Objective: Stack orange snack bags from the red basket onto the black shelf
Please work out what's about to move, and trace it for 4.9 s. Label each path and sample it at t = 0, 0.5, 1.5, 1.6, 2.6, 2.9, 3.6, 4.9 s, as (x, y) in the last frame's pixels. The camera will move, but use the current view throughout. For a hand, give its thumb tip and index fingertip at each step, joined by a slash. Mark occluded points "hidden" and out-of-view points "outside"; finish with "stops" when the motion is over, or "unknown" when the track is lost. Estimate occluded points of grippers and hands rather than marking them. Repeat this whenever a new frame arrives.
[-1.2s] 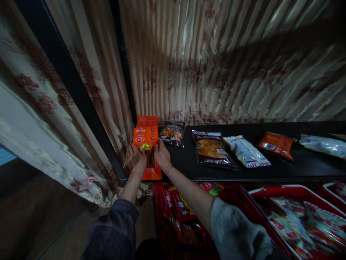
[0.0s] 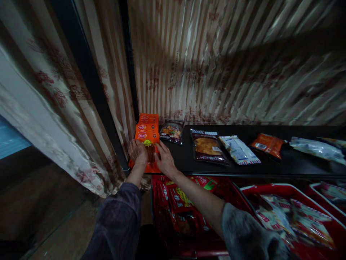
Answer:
left hand: (141, 143)/(138, 141) (150, 159)/(144, 150) (148, 158)/(143, 150) (148, 158)/(142, 149) (145, 154)/(137, 147) (144, 153)/(136, 146) (143, 152)/(136, 145) (143, 151)/(142, 144)
right hand: (157, 153)/(156, 143) (154, 156)/(153, 146) (153, 155)/(153, 145) (153, 154)/(153, 145) (151, 154)/(153, 144) (151, 154)/(152, 145) (150, 155)/(152, 145) (157, 140)/(158, 137)

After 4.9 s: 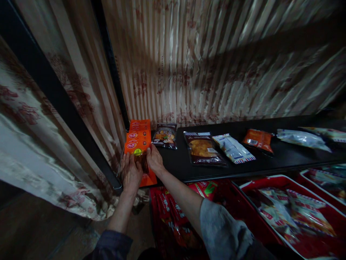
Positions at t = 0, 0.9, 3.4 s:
left hand: (136, 162)/(134, 154) (136, 153)/(135, 146) (135, 140)/(130, 139)
right hand: (150, 148)/(151, 144) (153, 141)/(153, 137) (149, 131)/(148, 132)

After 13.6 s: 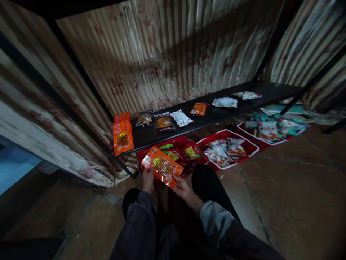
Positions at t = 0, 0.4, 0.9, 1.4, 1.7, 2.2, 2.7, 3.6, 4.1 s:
orange snack bag: (163, 167) (157, 164) (159, 166) (159, 161) (161, 160) (163, 156) (161, 156) (160, 154) (157, 154)
right hand: (171, 175)/(170, 172) (174, 163)/(172, 162) (164, 149)/(165, 149) (166, 152)/(166, 151) (168, 151)/(168, 150) (169, 146)/(169, 147) (167, 147)/(167, 146) (165, 145)/(166, 145) (163, 145)/(164, 145)

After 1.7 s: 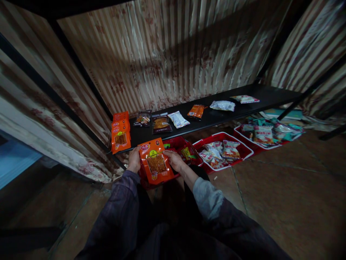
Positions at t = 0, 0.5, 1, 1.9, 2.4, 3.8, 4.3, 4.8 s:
orange snack bag: (155, 161) (158, 157) (156, 157) (154, 155) (152, 155) (147, 145) (145, 145) (144, 145)
left hand: (141, 145)/(141, 147) (148, 153)/(148, 152) (146, 153)/(145, 154) (145, 156)/(145, 157) (145, 158)/(145, 158) (146, 160)/(143, 151) (144, 160)/(142, 151) (144, 162)/(142, 151)
right hand: (162, 152)/(162, 152) (164, 148)/(164, 148) (162, 148)/(162, 148) (160, 146)/(161, 146) (158, 147)/(159, 146) (158, 152)/(157, 147) (157, 157)/(156, 148) (157, 157)/(155, 149)

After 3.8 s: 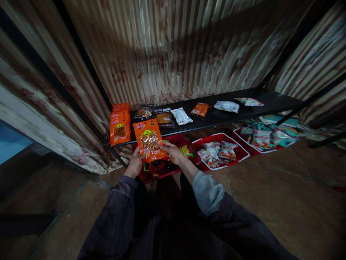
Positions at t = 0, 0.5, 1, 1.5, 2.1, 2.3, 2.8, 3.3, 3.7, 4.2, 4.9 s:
orange snack bag: (150, 140) (148, 140) (147, 140) (147, 141) (150, 141) (151, 140) (152, 140) (149, 140) (147, 141) (139, 135) (143, 148)
left hand: (148, 156)/(145, 145) (146, 155)/(143, 146) (145, 158)/(144, 146) (146, 158)/(144, 146) (148, 158)/(146, 146) (149, 159)/(147, 145) (149, 158)/(149, 145) (147, 151)/(136, 139) (146, 151)/(136, 139) unknown
right hand: (160, 148)/(160, 143) (159, 153)/(158, 144) (159, 153)/(157, 145) (159, 153)/(157, 145) (160, 154)/(159, 146) (162, 154)/(160, 146) (163, 154)/(161, 146) (160, 153)/(159, 146) (158, 154)/(156, 147) (152, 159)/(145, 148) (146, 169)/(141, 158)

